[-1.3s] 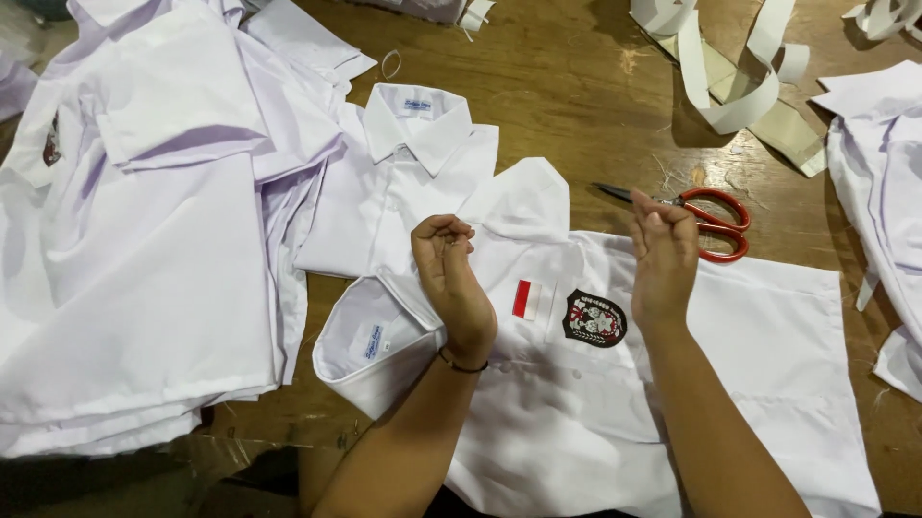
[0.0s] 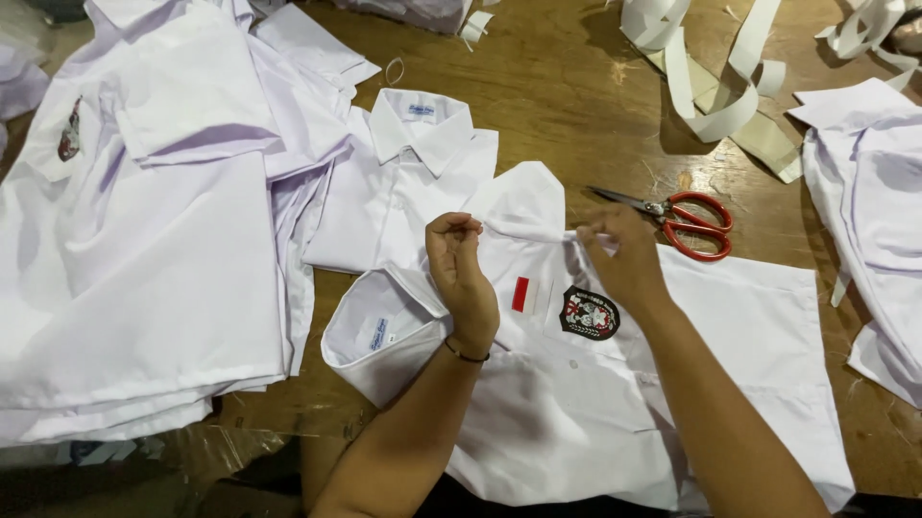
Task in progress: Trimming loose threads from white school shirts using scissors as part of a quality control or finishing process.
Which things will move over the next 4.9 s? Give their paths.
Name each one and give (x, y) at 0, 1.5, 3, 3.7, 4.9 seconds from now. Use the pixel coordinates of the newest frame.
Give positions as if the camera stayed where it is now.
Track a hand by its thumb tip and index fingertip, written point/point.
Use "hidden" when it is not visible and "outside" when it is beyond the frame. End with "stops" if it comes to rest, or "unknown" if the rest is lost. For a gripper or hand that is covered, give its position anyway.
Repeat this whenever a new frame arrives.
white school shirt with flag patch and badge: (599, 371) (599, 371) (605, 393) stops
left hand: (473, 234)/(467, 219) (500, 397)/(483, 347) (378, 369)/(383, 317) (354, 348)/(378, 327) (349, 425)/(362, 397)
right hand: (581, 234)/(586, 230) (606, 154)/(596, 161) (452, 295)/(451, 276) (633, 410)/(629, 399) (857, 451)/(855, 444)

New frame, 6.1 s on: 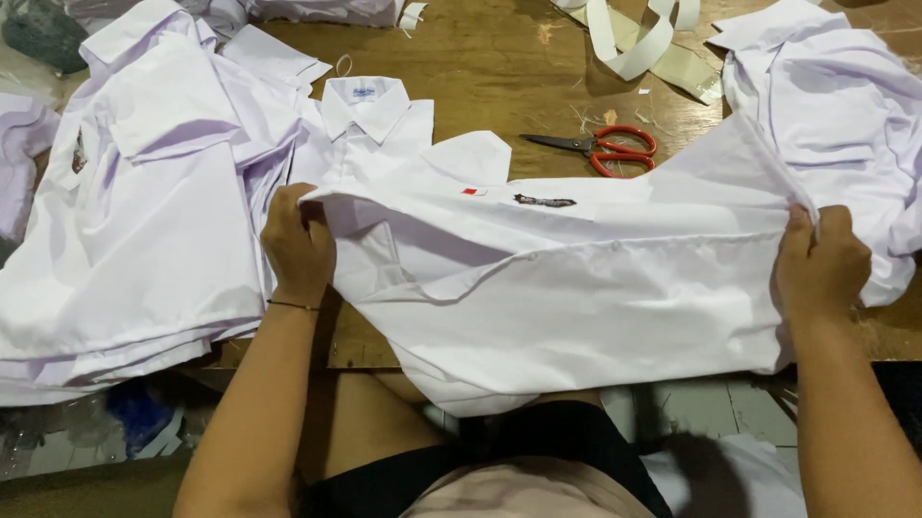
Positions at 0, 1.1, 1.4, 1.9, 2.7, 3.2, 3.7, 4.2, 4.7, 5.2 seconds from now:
left hand: (303, 215)/(314, 194) (412, 315)/(406, 283) (390, 305)/(393, 279) (399, 332)/(384, 310) (435, 364)/(436, 362) (435, 353)/(433, 367) (430, 387)/(432, 380) (392, 332)/(390, 308) (370, 249)/(359, 246) (374, 246)/(361, 244)
right hand: (802, 211)/(813, 234) (726, 297)/(755, 287) (718, 297)/(758, 283) (718, 295)/(750, 283) (725, 296)/(753, 285) (729, 296)/(761, 281) (754, 305)/(763, 312) (755, 298)/(771, 302) (808, 305)/(821, 309) (793, 306)/(809, 299)

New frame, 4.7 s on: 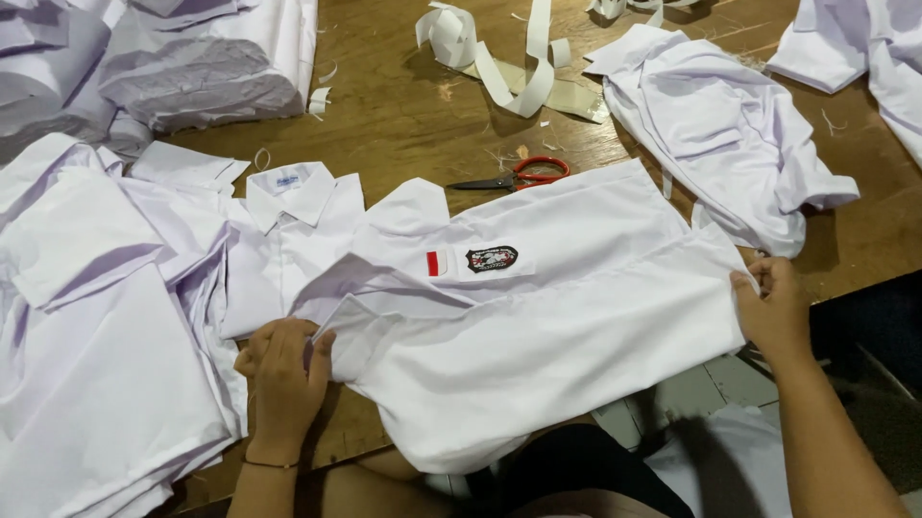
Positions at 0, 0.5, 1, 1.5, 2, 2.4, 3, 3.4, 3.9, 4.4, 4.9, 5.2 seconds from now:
white school shirt with flag patch and badge: (519, 309) (514, 307) (492, 313) (491, 318) (488, 321) (487, 323) (499, 313) (501, 306) (497, 308) (491, 307) stops
left hand: (328, 337)/(316, 337) (332, 331)/(318, 332) (367, 330)/(344, 297) (384, 340)/(358, 302) (359, 347)/(362, 343) (361, 353)/(361, 355) (374, 342)/(373, 349) (381, 342)/(369, 340) (370, 347)/(372, 349) (370, 353)/(370, 351) (366, 349)/(369, 340) (363, 345)/(370, 351)
right hand: (738, 276)/(749, 277) (727, 280)/(737, 270) (524, 308)/(523, 296) (395, 305)/(386, 273) (379, 307)/(380, 302) (385, 343)/(383, 335) (384, 337)/(392, 329) (387, 339)/(390, 332) (395, 343)/(393, 334) (381, 345)/(388, 340) (378, 343)/(381, 336) (380, 335)/(380, 325)

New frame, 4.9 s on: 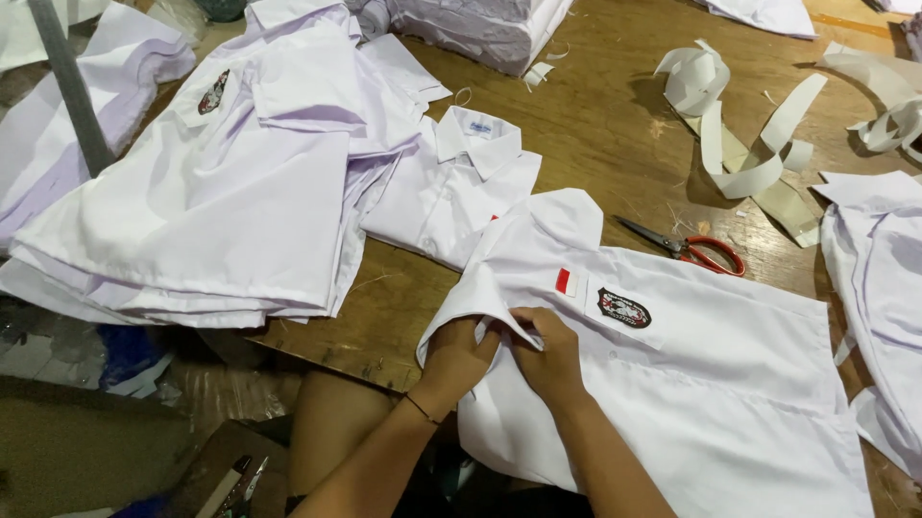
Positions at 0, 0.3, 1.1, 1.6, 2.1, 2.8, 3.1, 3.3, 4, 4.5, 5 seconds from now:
left hand: (490, 323)/(490, 315) (493, 319)/(489, 326) (504, 328)/(527, 311) (491, 317)/(502, 315) (486, 318)/(500, 311) (477, 320)/(503, 311) (488, 317)/(505, 315) (494, 320)/(504, 319) (491, 324)/(505, 322) (491, 321)/(505, 319) (488, 312)/(497, 322)
right hand: (500, 324)/(508, 320) (508, 320)/(514, 311) (523, 327)/(514, 324) (518, 322)/(518, 322) (520, 317)/(515, 315) (515, 318)/(521, 312) (519, 316)/(523, 317) (523, 318)/(524, 320) (527, 316)/(520, 319) (525, 320)/(519, 322) (510, 326)/(517, 316)

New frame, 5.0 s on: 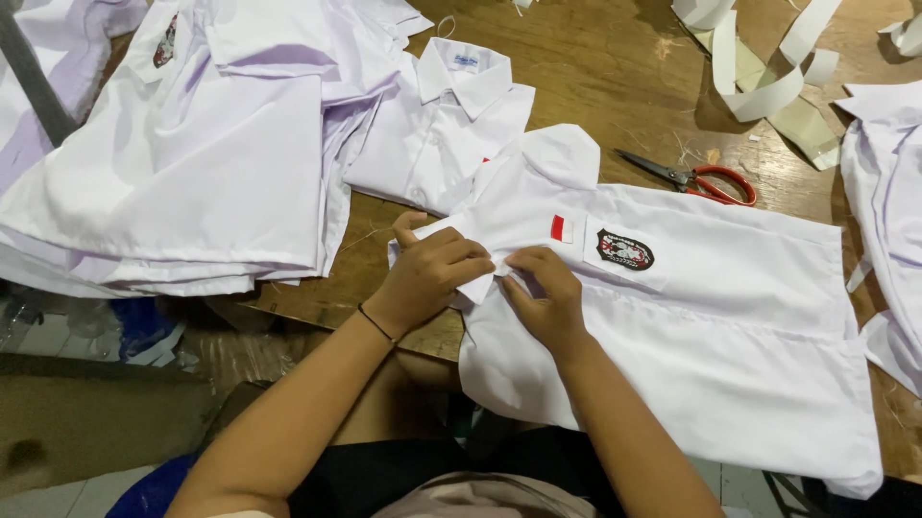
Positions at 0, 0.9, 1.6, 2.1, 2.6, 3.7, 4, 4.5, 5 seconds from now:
left hand: (478, 259)/(488, 268) (451, 267)/(467, 263) (527, 276)/(540, 272) (523, 276)/(540, 273) (552, 269)/(549, 264) (559, 273)/(556, 276) (554, 269)/(550, 277) (555, 276)/(553, 279) (557, 276)/(558, 279)
right hand: (502, 272)/(509, 261) (535, 289)/(540, 280) (569, 294)/(565, 287) (561, 298)/(562, 290) (556, 294)/(565, 296) (553, 292)/(565, 291) (551, 295)/(562, 295) (556, 290)/(562, 290) (556, 289)/(562, 289)

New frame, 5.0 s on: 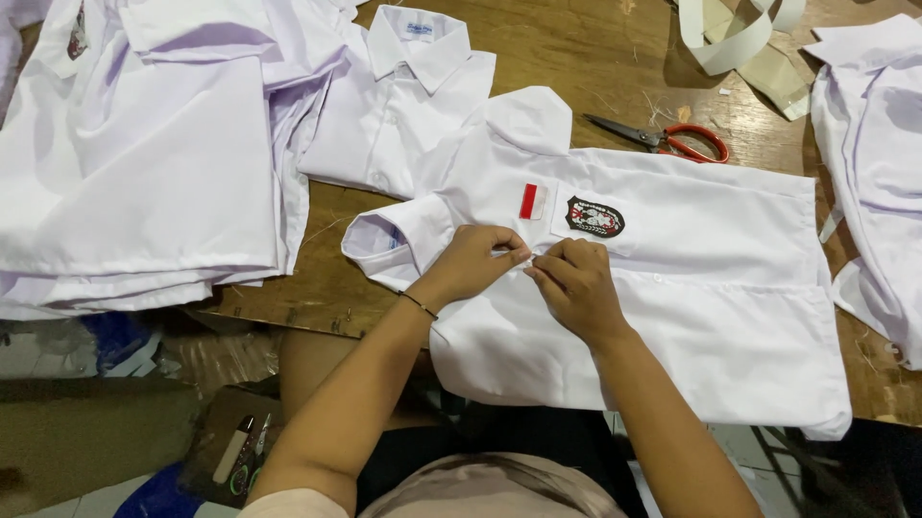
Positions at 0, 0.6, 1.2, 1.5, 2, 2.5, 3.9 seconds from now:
left hand: (527, 255)/(529, 258) (525, 257)/(525, 256) (535, 265)/(530, 261) (533, 268)/(531, 264) (537, 269)/(536, 263) (542, 271)/(538, 259) (575, 276)/(583, 272)
right hand: (528, 268)/(535, 267) (529, 269)/(538, 269) (532, 268)/(539, 263) (535, 266)/(544, 270) (542, 264)/(545, 266) (544, 265)/(545, 275) (606, 295)/(613, 293)

